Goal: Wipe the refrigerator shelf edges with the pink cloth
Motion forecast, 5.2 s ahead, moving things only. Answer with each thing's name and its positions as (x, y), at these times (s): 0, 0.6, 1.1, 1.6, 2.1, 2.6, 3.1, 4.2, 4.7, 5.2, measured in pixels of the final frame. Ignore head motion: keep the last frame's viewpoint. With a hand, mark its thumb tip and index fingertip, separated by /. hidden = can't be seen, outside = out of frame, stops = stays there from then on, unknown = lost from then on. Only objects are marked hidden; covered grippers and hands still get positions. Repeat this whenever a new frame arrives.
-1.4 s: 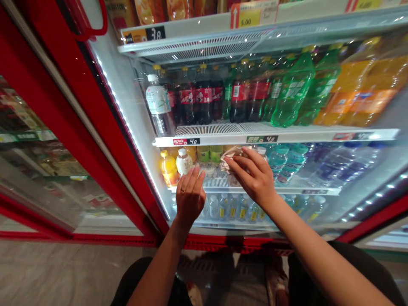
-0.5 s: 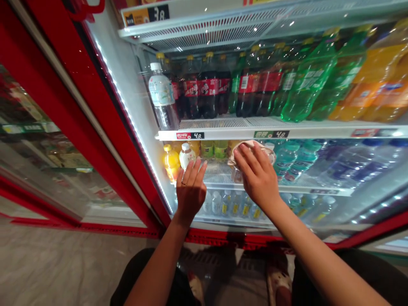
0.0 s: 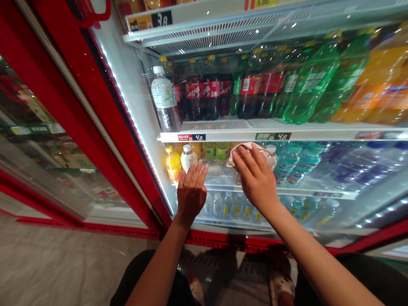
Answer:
pink cloth: (251, 156) (241, 154) (241, 156) (237, 155) (236, 157) (234, 158) (232, 161) (225, 157) (223, 157) (222, 156)
right hand: (244, 169)/(236, 155) (238, 168)/(231, 151) (236, 168)/(230, 155) (233, 167)/(225, 153) (233, 169)/(223, 156) (232, 170)/(221, 157) (235, 173)/(219, 161) (226, 172)/(212, 159) (225, 170)/(210, 157) (224, 169)/(211, 155)

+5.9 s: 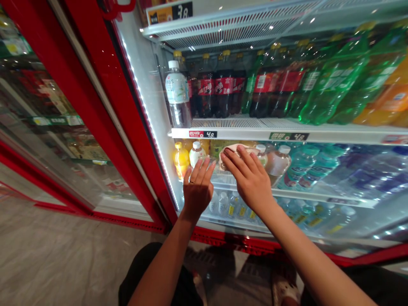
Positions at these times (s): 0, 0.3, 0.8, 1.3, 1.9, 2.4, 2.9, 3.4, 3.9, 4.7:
pink cloth: (237, 156) (237, 159) (236, 156) (237, 157) (230, 156) (227, 156) (222, 156) (217, 158) (207, 159) (215, 157)
left hand: (205, 179)/(214, 162) (206, 178)/(215, 162) (206, 179)/(214, 162) (205, 179)/(212, 162) (201, 177)/(207, 160) (197, 176)/(203, 159) (188, 175)/(190, 157) (184, 176)/(185, 158) stops
right hand: (237, 170)/(225, 155) (238, 171)/(225, 157) (234, 169)/(223, 154) (237, 170)/(225, 154) (232, 169)/(219, 154) (228, 169)/(216, 155) (223, 170)/(210, 155) (219, 171)/(205, 157) (208, 172)/(194, 159) (216, 170)/(200, 158)

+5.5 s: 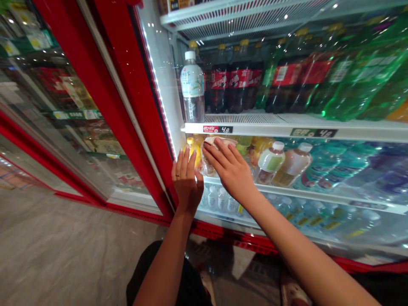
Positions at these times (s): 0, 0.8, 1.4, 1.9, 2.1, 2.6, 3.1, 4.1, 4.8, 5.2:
pink cloth: (218, 150) (220, 149) (218, 145) (212, 152) (206, 146) (213, 148) (217, 146) (215, 150) (205, 155) (197, 158)
left hand: (194, 170)/(195, 151) (194, 171)/(195, 152) (193, 170)/(193, 152) (193, 169)/(193, 152) (192, 169)/(193, 152) (191, 169)/(191, 152) (191, 170)/(191, 152) (193, 170)/(194, 153) (208, 175)/(208, 160) (197, 168)/(203, 163)
right hand: (217, 163)/(204, 148) (221, 163)/(206, 148) (219, 159)/(202, 144) (211, 166)/(195, 151) (204, 161)/(189, 147) (210, 162)/(196, 146) (215, 161)/(203, 144) (214, 164)/(197, 150) (215, 163)/(209, 145) (218, 172)/(206, 160)

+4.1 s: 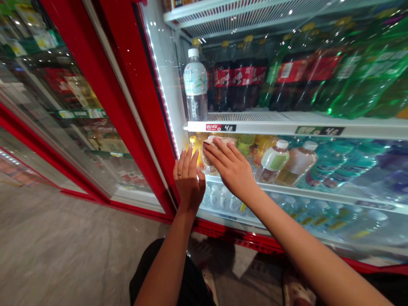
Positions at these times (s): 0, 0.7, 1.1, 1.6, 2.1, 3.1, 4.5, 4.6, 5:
pink cloth: (218, 149) (208, 153) (200, 156) (195, 157) (191, 146) (169, 146) (212, 156) (202, 151) (209, 153)
left hand: (196, 169)/(197, 151) (210, 173)/(211, 158) (200, 167)/(206, 162) (200, 166)/(197, 160) (193, 159)/(199, 148) (180, 158)/(177, 142) (210, 171)/(220, 161) (206, 168)/(213, 155) (209, 168)/(219, 157)
right hand: (217, 163)/(200, 148) (217, 161)/(212, 144) (221, 170)/(209, 159) (227, 180)/(217, 163) (223, 179)/(208, 163) (209, 180)/(190, 165) (241, 186)/(233, 170) (245, 187)/(238, 171) (249, 191)/(242, 176)

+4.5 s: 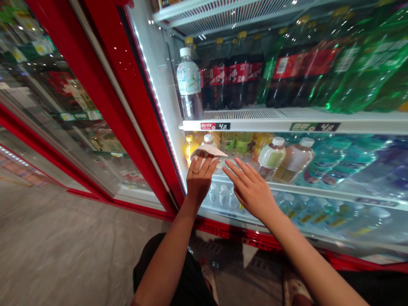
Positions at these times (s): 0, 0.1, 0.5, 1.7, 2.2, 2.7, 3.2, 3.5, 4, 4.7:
pink cloth: (208, 155) (198, 149) (205, 151) (206, 150) (206, 150) (205, 151) (212, 152) (211, 150) (212, 148) (222, 151)
left hand: (206, 169)/(216, 159) (202, 166)/(209, 153) (205, 166)/(215, 155) (207, 167)/(217, 154) (206, 166)/(216, 154) (207, 167)/(216, 154) (209, 167)/(220, 156) (210, 166)/(220, 153) (216, 166)/(223, 150) (221, 166)/(233, 158)
right hand: (236, 183)/(225, 168) (240, 185)/(231, 169) (245, 189)/(235, 174) (245, 190)/(235, 174) (244, 190)/(234, 175) (243, 191)/(234, 175) (248, 189)/(239, 172) (250, 188)/(243, 171) (254, 190)/(247, 173) unknown

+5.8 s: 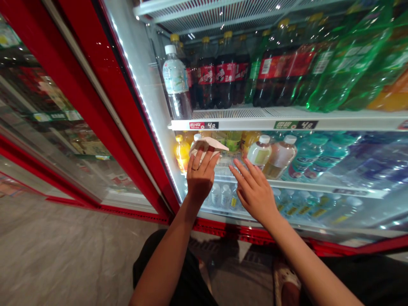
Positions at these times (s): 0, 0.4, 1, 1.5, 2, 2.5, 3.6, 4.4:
pink cloth: (208, 148) (209, 148) (212, 150) (204, 146) (207, 147) (210, 146) (243, 156) (252, 154)
left hand: (207, 166)/(218, 152) (209, 166)/(219, 153) (211, 166)/(222, 154) (207, 164)/(215, 150) (209, 164)/(218, 150) (213, 164)/(220, 150) (238, 168)/(250, 158) (252, 167)/(259, 155)
right hand: (240, 184)/(233, 167) (239, 187)/(232, 170) (238, 187)/(231, 170) (241, 187)/(234, 170) (241, 185)/(236, 168) (245, 185)/(239, 168) (293, 181)/(300, 165) (302, 188)/(311, 173)

